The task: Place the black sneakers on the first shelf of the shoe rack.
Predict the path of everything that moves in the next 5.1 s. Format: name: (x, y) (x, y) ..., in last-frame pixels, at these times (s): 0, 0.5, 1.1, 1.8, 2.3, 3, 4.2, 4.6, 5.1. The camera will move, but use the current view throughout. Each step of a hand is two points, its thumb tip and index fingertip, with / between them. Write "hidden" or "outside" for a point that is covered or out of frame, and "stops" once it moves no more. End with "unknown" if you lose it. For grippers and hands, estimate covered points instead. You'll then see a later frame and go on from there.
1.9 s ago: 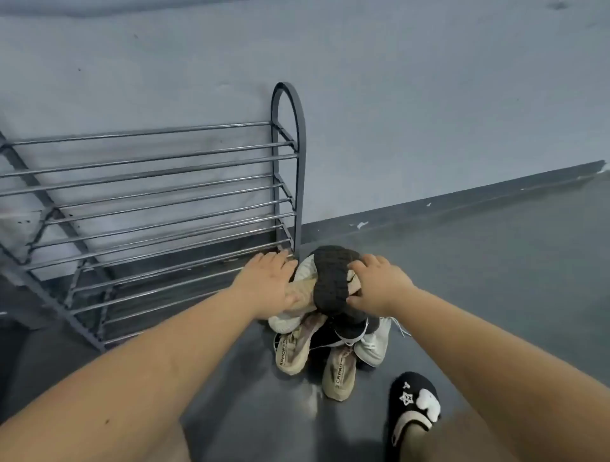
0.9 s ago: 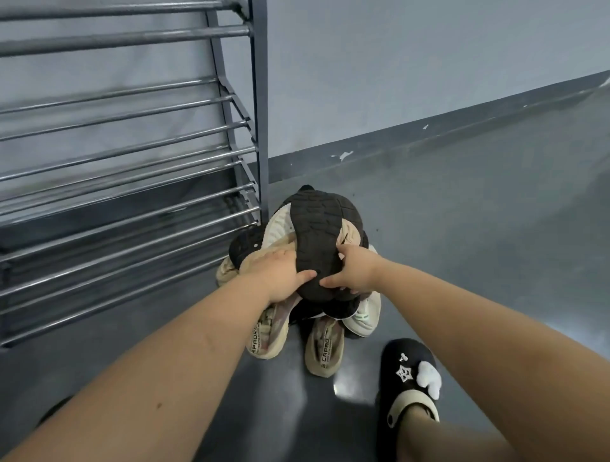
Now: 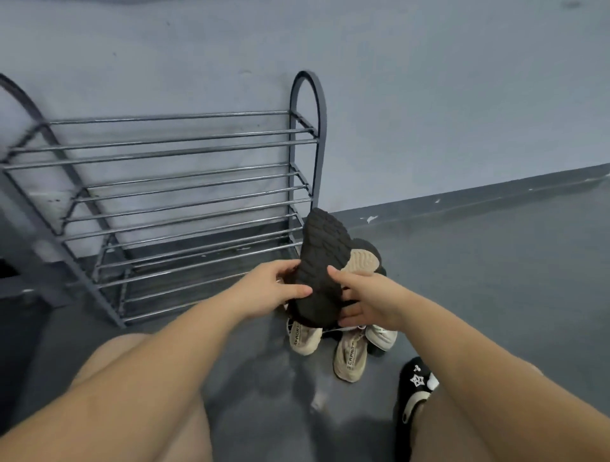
black sneaker with gray stripes: (322, 268) (342, 276) (318, 268) (293, 302) (254, 295) (182, 333) (139, 363) stops
left hand: (313, 289)/(318, 263) (341, 303)/(331, 258) (326, 306)/(311, 287) (275, 317)/(284, 318) (245, 301)/(251, 304) (171, 346)/(178, 346) (139, 379)/(114, 373) (197, 351)/(196, 318) (290, 269)/(296, 238)
right hand: (325, 274)/(323, 284) (334, 284)/(330, 300) (323, 274)/(311, 281) (302, 307)/(289, 308) (262, 292)/(253, 299) (186, 330)/(187, 334) (155, 376)/(168, 361) (211, 351)/(216, 320) (330, 297)/(341, 271)

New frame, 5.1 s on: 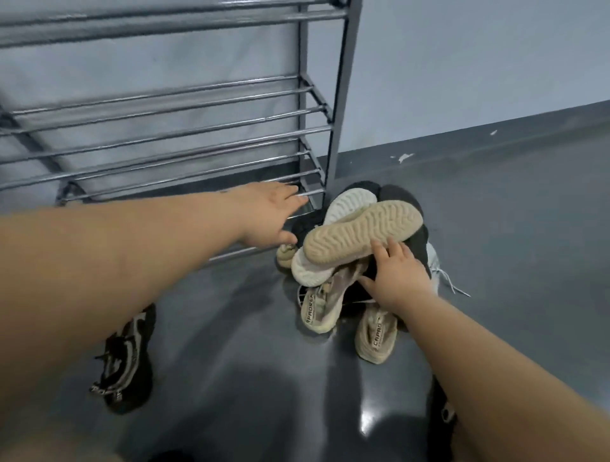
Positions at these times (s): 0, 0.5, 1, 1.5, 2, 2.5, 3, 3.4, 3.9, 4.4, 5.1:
tan sneaker with yellow streak: (362, 232) (363, 231) (363, 234) (335, 241) (337, 203) (357, 225) (356, 228) (366, 224) (363, 229) (323, 216) (232, 302)
left hand: (301, 234)/(309, 186) (335, 260)/(325, 216) (344, 267)/(327, 231) (309, 291)/(292, 235) (291, 278)/(274, 175) (309, 292)/(323, 186) (311, 226)/(306, 242) (364, 264)/(347, 221) (336, 208)/(347, 256) (285, 211)/(295, 235) (189, 333)/(206, 318)
right hand: (358, 270)/(374, 232) (376, 237)/(408, 215) (376, 231)/(414, 208) (350, 248)/(386, 221) (384, 164)/(442, 191) (417, 197)/(407, 233) (417, 191)/(414, 214) (415, 188)/(404, 216) (412, 217)/(402, 209) (331, 231)/(326, 220) (224, 312)/(229, 300)

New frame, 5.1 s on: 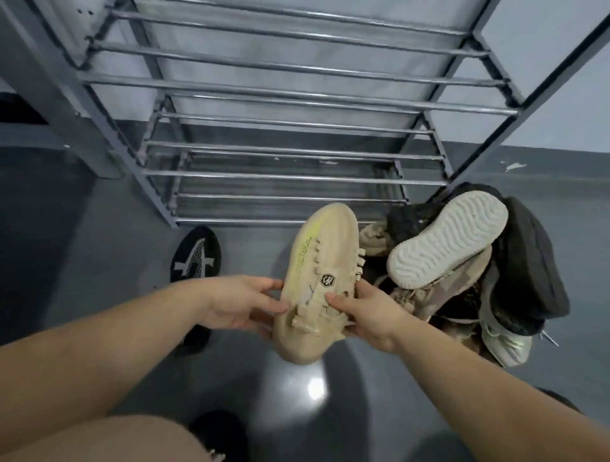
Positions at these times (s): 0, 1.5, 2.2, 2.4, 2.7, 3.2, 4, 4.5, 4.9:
tan sneaker with yellow streak: (318, 282) (241, 276) stops
white sneaker: (447, 239) (447, 239) (447, 239) (448, 239) (447, 242) (405, 250) (339, 261) (312, 277) (293, 285)
left hand: (290, 311)/(301, 296) (330, 299)/(331, 257) (413, 292)/(394, 239) (414, 290)/(396, 244) (426, 302)/(398, 256) (376, 319)/(361, 265) (316, 273)/(322, 285) (309, 303)/(288, 291) (300, 320)/(283, 305)
right hand: (323, 296)/(323, 281) (351, 291)/(363, 250) (434, 271)/(474, 247) (435, 272)/(474, 247) (440, 271)/(477, 245) (368, 266)/(419, 257) (317, 280)/(337, 261) (309, 302)/(314, 288) (299, 304)/(302, 287)

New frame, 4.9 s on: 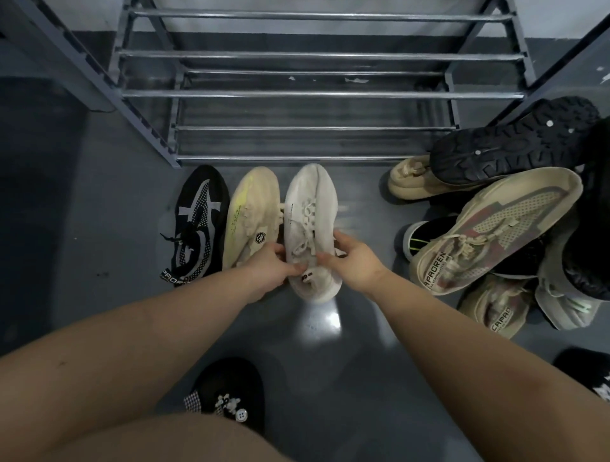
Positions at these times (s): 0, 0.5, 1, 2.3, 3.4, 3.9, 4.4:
beige sneaker with mauve panels: (496, 230) (496, 230) (496, 230) (485, 163) (378, 283) (365, 236) (364, 276)
left hand: (317, 272)/(299, 254) (324, 255)/(312, 202) (417, 275)/(408, 226) (483, 222)/(473, 144) (362, 336)/(356, 301) (373, 282)/(370, 268) (377, 295)/(366, 240)
right hand: (315, 255)/(320, 235) (334, 258)/(353, 222) (449, 277)/(483, 240) (494, 168)/(468, 173) (377, 314)/(385, 292) (375, 250)/(381, 235) (425, 295)/(449, 250)

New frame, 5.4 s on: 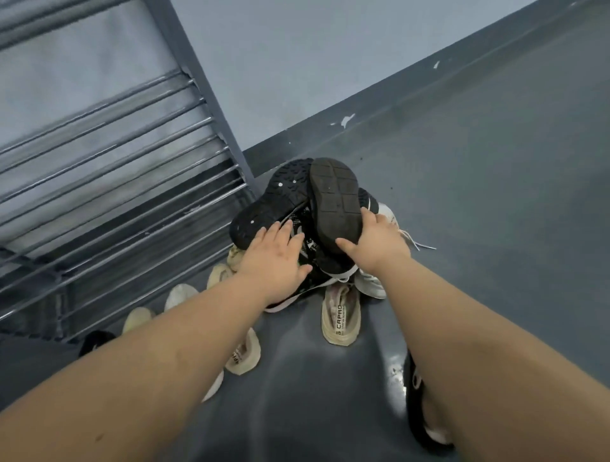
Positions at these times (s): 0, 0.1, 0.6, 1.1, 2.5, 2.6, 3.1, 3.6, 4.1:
black sneaker with orange marks: (335, 205) (335, 205) (336, 204) (296, 210) (145, 328) (146, 325) (105, 338) (161, 329) (162, 368)
left hand: (312, 259)/(300, 223) (326, 246)/(315, 213) (333, 232)/(321, 227) (285, 247)/(285, 240) (105, 427)/(96, 366) (104, 419)/(97, 357) (69, 419)/(113, 398) (97, 401)/(115, 348) (103, 419)/(146, 416)
right hand: (338, 236)/(366, 204) (336, 237)/(364, 209) (348, 237)/(355, 228) (305, 249)/(319, 238) (89, 373)/(130, 376) (105, 359)/(133, 369) (95, 362)/(111, 391) (120, 369)/(132, 343) (134, 386)/(147, 380)

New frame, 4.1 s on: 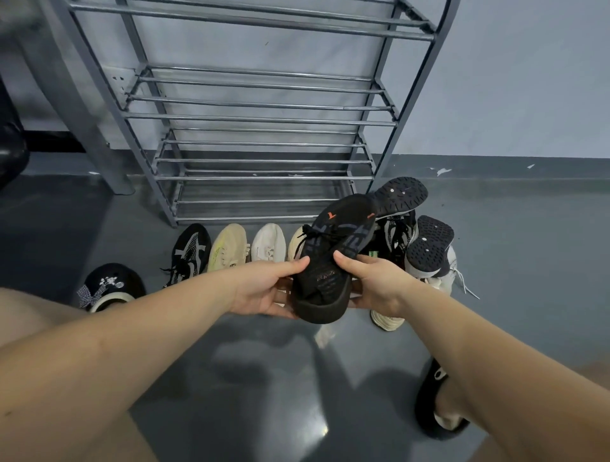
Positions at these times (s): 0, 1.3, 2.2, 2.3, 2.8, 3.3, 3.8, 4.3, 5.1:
black sneaker with orange marks: (333, 257) (221, 356) (199, 380) (197, 391) (211, 360) stops
black sneaker with white midsole: (429, 247) (429, 247) (429, 247) (429, 247) (429, 247) (429, 247) (421, 248) (416, 249) (363, 278)
left hand: (312, 262)/(320, 278) (205, 390)/(207, 390) (183, 416)/(181, 419) (189, 397)/(177, 403) (252, 370)/(244, 329) (328, 327)/(323, 291) (396, 297)/(385, 269) (417, 260)/(411, 261) (347, 310)/(342, 282)
right hand: (330, 255)/(323, 259) (232, 382)/(242, 367) (216, 401)/(221, 384) (210, 399)/(221, 380) (274, 370)/(286, 331) (378, 319)/(384, 285) (432, 265)/(454, 262) (432, 257)/(433, 264) (366, 280)/(360, 296)

